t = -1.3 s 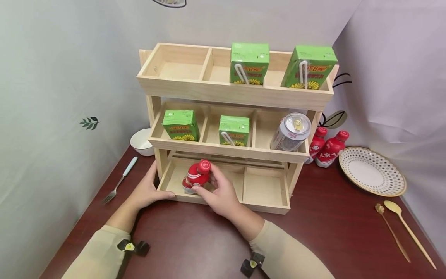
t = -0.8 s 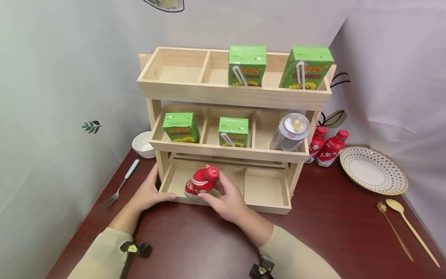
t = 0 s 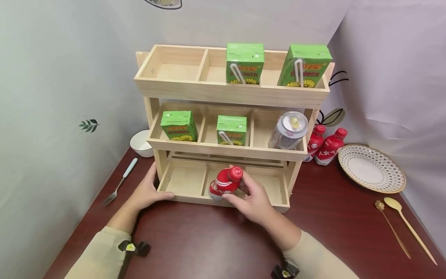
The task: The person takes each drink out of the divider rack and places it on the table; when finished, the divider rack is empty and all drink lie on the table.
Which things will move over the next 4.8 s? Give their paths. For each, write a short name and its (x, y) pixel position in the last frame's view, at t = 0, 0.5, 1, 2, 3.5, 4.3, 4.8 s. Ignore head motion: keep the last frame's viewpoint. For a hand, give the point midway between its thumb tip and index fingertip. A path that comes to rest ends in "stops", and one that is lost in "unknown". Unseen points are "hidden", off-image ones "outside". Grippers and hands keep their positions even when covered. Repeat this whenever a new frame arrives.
small red drink bottle: (226, 183) (243, 186) (259, 188) (290, 187) (313, 171) (314, 162) (315, 158)
right hand: (223, 185) (242, 189) (259, 190) (291, 191) (314, 172) (315, 161) (315, 158)

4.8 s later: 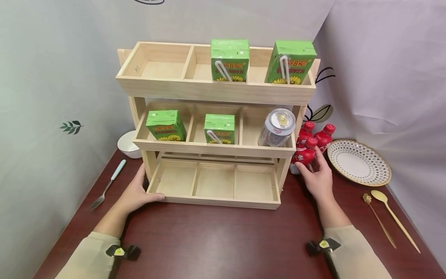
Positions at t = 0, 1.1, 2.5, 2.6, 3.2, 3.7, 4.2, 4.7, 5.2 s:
silver Coca-Cola can: (277, 128) (277, 128) (277, 128) (277, 128) (277, 129) (277, 129) (281, 133) (287, 133) (300, 133)
right hand: (304, 154) (306, 155) (297, 135) (292, 132) (272, 124) (273, 128) (280, 133) (286, 132) (305, 134)

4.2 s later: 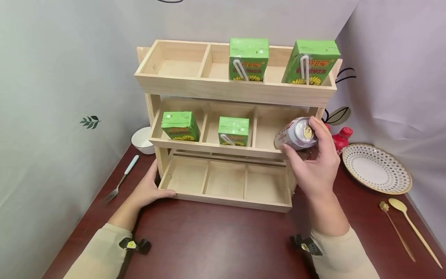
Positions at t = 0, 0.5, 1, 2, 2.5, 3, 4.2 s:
silver Coca-Cola can: (296, 135) (302, 135) (315, 134) (353, 140) (353, 152) (343, 162) (338, 165)
right hand: (296, 134) (303, 134) (324, 137) (359, 140) (357, 145) (344, 155) (340, 160)

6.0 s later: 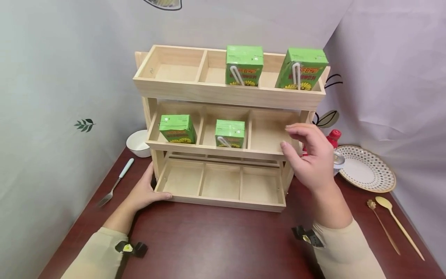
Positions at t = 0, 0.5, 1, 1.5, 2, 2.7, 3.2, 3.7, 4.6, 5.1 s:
green drink carton: (230, 134) (230, 134) (231, 134) (231, 134) (232, 135) (238, 141) (246, 140) (258, 145) (309, 161) (320, 172)
right hand: (285, 136) (242, 136) (235, 132) (234, 133) (236, 134) (244, 141) (257, 141) (272, 145) (328, 164) (338, 174)

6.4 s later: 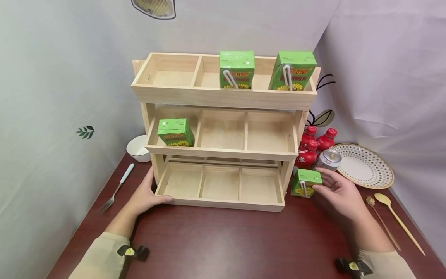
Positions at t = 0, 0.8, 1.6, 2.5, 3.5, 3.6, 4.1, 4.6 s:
right hand: (314, 180) (317, 177) (328, 171) (290, 177) (226, 143) (219, 142) (191, 133) (175, 134)

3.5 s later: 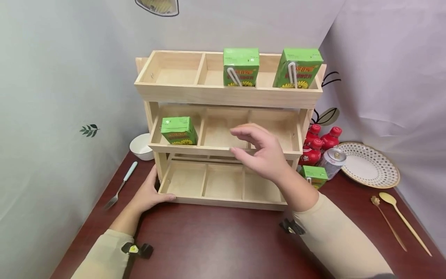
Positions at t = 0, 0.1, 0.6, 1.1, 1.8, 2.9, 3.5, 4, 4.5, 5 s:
green drink carton: (179, 131) (179, 131) (179, 131) (179, 131) (179, 132) (192, 126) (215, 135) (232, 158) (265, 183) (294, 192)
right hand: (230, 142) (223, 141) (194, 132) (179, 133) (180, 135) (202, 128) (227, 137) (244, 162) (279, 185) (311, 197)

